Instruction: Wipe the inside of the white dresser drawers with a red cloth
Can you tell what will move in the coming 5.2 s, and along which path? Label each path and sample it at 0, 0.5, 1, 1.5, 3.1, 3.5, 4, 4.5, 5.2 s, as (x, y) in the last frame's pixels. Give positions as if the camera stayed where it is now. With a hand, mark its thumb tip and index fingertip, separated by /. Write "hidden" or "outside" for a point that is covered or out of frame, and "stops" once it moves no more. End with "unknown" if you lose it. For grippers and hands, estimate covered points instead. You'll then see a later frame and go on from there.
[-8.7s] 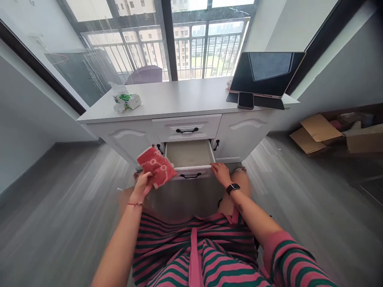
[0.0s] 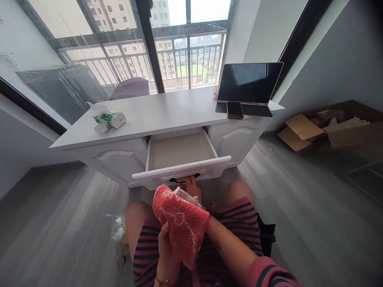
red patterned cloth: (181, 222) (161, 198) (139, 171) (192, 148) (186, 140) hidden hidden hidden (177, 139)

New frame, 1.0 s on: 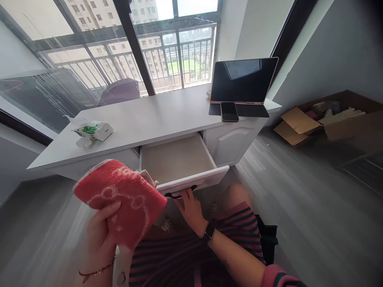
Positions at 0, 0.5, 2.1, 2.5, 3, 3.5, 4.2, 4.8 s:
red patterned cloth: (123, 199) (185, 160) (180, 146) hidden hidden hidden (171, 146) (161, 150)
left hand: (121, 202)/(121, 186) (186, 167)/(188, 160) (175, 157)/(184, 148) unknown

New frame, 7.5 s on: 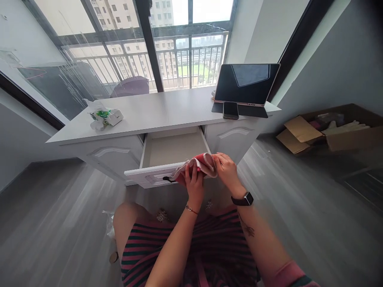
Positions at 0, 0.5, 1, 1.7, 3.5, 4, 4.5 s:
red patterned cloth: (196, 167) (206, 181) (203, 177) (197, 168) hidden (152, 215) (152, 224)
wide white drawer with black handle: (176, 175) (176, 175) (176, 175) (176, 175) (173, 142) stops
left hand: (200, 178)/(204, 170) (201, 185)/(209, 181) unknown
right hand: (215, 157)/(210, 158) (217, 155)/(210, 157) (215, 156)/(210, 158) (215, 156)/(210, 157) (171, 146)/(170, 144) (193, 202)/(190, 195) (222, 244)/(218, 251)

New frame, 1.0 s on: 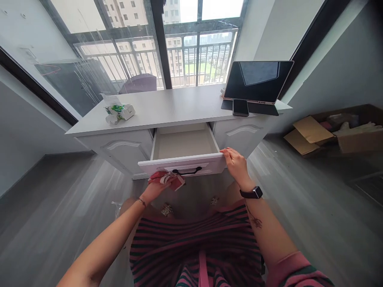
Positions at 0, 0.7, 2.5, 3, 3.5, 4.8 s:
red patterned cloth: (211, 171) (206, 162) hidden (163, 204) (164, 211) (161, 173)
wide white drawer with black handle: (186, 167) (186, 167) (181, 137) stops
right hand: (226, 150)/(219, 152) (226, 150)/(219, 152) (179, 140)/(179, 139) (201, 194)/(198, 187) (232, 229)/(228, 237) (196, 166)/(193, 166)

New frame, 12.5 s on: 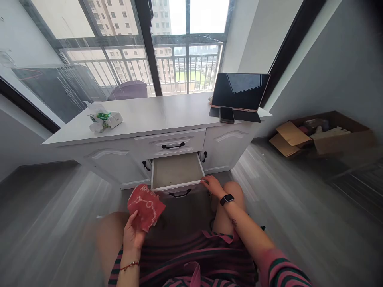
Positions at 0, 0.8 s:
red patterned cloth: (146, 207) (178, 193)
left hand: (140, 211)/(140, 207) (179, 189)/(178, 189)

